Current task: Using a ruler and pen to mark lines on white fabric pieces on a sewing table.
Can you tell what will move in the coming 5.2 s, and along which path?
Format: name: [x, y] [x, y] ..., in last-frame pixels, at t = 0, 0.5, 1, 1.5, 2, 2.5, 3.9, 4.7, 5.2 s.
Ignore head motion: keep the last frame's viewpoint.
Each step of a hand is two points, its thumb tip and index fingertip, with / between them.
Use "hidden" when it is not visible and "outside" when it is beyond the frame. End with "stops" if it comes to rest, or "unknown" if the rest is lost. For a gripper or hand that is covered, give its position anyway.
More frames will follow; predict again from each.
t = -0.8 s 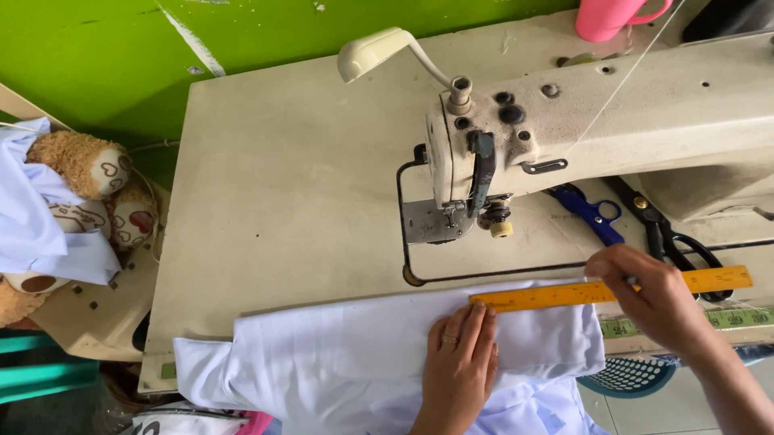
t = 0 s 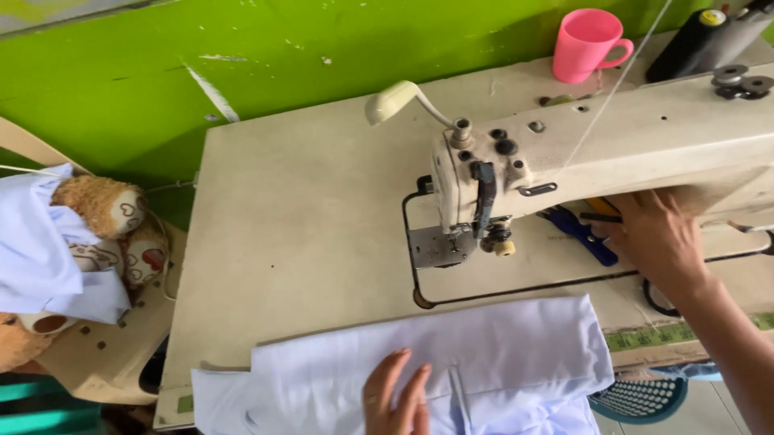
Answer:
orange ruler: [611, 210] [605, 262] stops
white fabric garment with pocket: [417, 369] [417, 369] [415, 368] [422, 371] [425, 367] [420, 368] outside [373, 364] [326, 362]
left hand: [408, 388]/[426, 367] [295, 401]/[300, 380] [265, 360]/[251, 344] [247, 364]/[239, 363] [250, 338]/[246, 336] [259, 331]/[256, 330] outside [251, 385]/[202, 344] [175, 286]/[161, 279]
right hand: [607, 224]/[617, 193] [536, 243]/[536, 242] [592, 295]/[588, 299] [598, 288]/[590, 292] [593, 265]/[593, 268] [470, 336]/[465, 329] [557, 321]/[549, 273] [506, 341]/[510, 312] [458, 321]/[456, 301]

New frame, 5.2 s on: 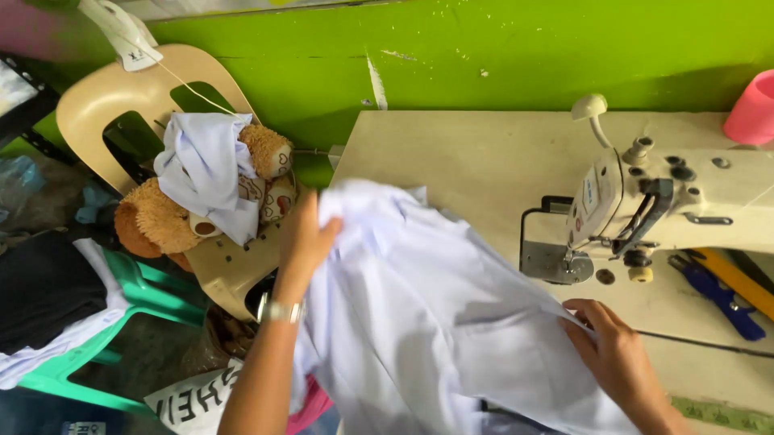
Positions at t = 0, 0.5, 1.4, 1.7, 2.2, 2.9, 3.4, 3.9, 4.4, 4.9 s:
white fabric garment with pocket: [435, 320] [432, 279] [420, 252] [421, 253] [423, 253] [418, 260] [418, 258] [422, 258] [418, 260] [423, 267]
left hand: [335, 219]/[326, 210] [433, 285]/[441, 269] [424, 260]/[428, 234] [419, 269]/[422, 244] [425, 320]/[423, 283] [428, 303]/[431, 275] [429, 302]/[430, 268] [451, 374]/[460, 352] [419, 322]/[428, 310] [428, 320]/[441, 297]
right hand: [565, 330]/[566, 312] [529, 327]/[519, 299] [444, 296]/[437, 259] [445, 301]/[437, 264] [450, 306]/[439, 268] [458, 380]/[437, 339] [433, 416]/[430, 356] [566, 381]/[565, 331] [510, 393]/[505, 367] [451, 374]/[447, 363]

